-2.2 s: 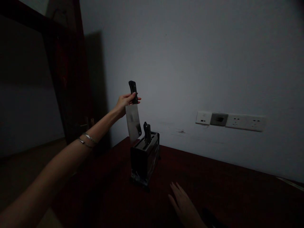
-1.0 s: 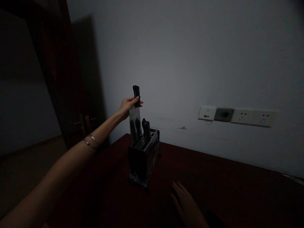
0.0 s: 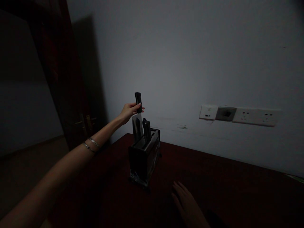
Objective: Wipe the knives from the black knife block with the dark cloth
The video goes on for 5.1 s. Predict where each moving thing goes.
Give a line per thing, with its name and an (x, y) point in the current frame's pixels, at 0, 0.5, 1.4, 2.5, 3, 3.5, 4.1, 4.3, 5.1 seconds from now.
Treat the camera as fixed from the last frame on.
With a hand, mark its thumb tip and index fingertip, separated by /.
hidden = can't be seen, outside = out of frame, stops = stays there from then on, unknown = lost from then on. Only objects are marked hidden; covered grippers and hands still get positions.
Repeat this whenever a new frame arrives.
black-handled steel cleaver: (138, 116) (139, 123) (140, 127) (140, 133) stops
left hand: (141, 104)/(143, 105) (141, 114)/(143, 114) (142, 130)/(143, 129) (137, 125)/(137, 121) (120, 142)/(119, 141) (125, 159)/(123, 153) stops
right hand: (173, 196)/(172, 185) (173, 197)/(172, 186) (173, 198)/(172, 186) (173, 198)/(172, 187) (173, 199)/(172, 188) (173, 197)/(172, 187) (149, 135)/(153, 126) (145, 135)/(150, 127) (144, 132)/(148, 127)

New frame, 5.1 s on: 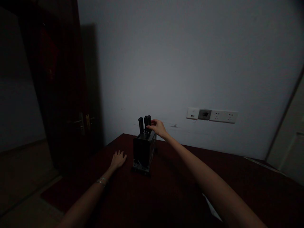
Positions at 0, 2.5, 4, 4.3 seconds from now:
black-handled steel cleaver: (149, 125) (201, 147) (198, 159) (196, 154)
right hand: (147, 126)/(149, 123) (204, 135)/(205, 128) (196, 181)/(187, 177) (198, 177)/(189, 166)

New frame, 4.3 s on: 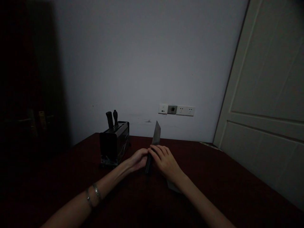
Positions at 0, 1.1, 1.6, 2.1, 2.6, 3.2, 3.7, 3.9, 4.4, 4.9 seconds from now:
black-handled steel cleaver: (155, 141) (149, 147) (152, 150) (154, 150) (153, 151) (153, 150) (154, 151) (150, 148) (152, 151) (151, 150)
dark cloth with a pale side: (172, 186) (172, 181) (174, 164) (161, 129) (156, 146) (158, 140) (158, 134) (152, 148) (156, 135) (154, 140)
left hand: (152, 150)/(153, 151) (143, 152)/(144, 156) (145, 155)/(146, 161) (146, 158)/(146, 164) stops
right hand: (154, 159)/(147, 151) (175, 178)/(173, 176) (178, 150)/(178, 151) (165, 128)/(166, 125) (154, 151)/(149, 143) (156, 144)/(151, 137) (158, 136)/(154, 130) (152, 150)/(147, 143) (155, 137)/(152, 131) (155, 141)/(150, 134)

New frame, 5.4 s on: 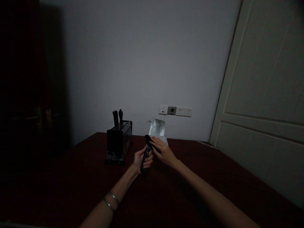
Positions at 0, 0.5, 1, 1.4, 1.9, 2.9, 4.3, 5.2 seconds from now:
black-handled steel cleaver: (155, 134) (154, 143) (155, 144) (154, 144) (156, 145) (158, 144) (157, 144) (159, 137)
dark cloth with a pale side: (156, 142) (159, 126) (159, 136) (157, 134) (161, 127) (164, 126) (164, 133) (160, 147)
right hand: (153, 149)/(148, 142) (156, 130)/(153, 124) (157, 142)/(152, 135) (154, 138)/(150, 131) (156, 131)/(153, 125) (163, 130)/(160, 124) (165, 139)/(160, 133) (158, 156)/(151, 149)

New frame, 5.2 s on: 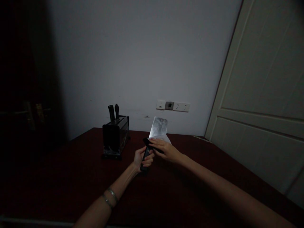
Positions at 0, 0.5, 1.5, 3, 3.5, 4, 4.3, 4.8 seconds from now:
black-handled steel cleaver: (156, 132) (153, 141) (154, 143) (157, 142) (159, 142) (157, 134) stops
dark cloth with a pale side: (157, 142) (157, 136) (159, 137) (161, 123) (165, 124) (160, 142) (157, 144) (157, 141)
right hand: (155, 150)/(148, 144) (156, 141)/(150, 135) (159, 144)/(153, 137) (160, 128)/(155, 123) (165, 128)/(160, 122) (162, 150)/(155, 143) (159, 150)/(152, 142) (157, 149)/(150, 142)

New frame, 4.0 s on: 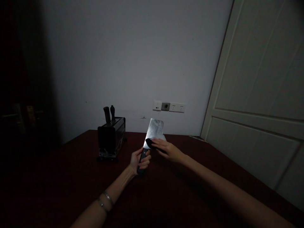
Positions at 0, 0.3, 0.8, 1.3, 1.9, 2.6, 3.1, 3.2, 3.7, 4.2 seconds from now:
black-handled steel cleaver: (153, 135) (153, 134) (153, 133) (154, 133) (152, 145) (155, 145) (152, 138) (152, 138) stops
dark cloth with a pale side: (155, 143) (152, 145) (151, 142) (151, 141) (154, 137) (160, 129) (169, 145) (167, 150) (158, 158) (168, 162)
right hand: (158, 150)/(151, 144) (155, 150)/(148, 143) (153, 149)/(146, 143) (152, 148)/(145, 142) (154, 141)/(148, 136) (160, 130)/(156, 125) (169, 138)/(167, 135) (166, 143)/(164, 139) (154, 166)/(155, 157) (163, 149)/(162, 146)

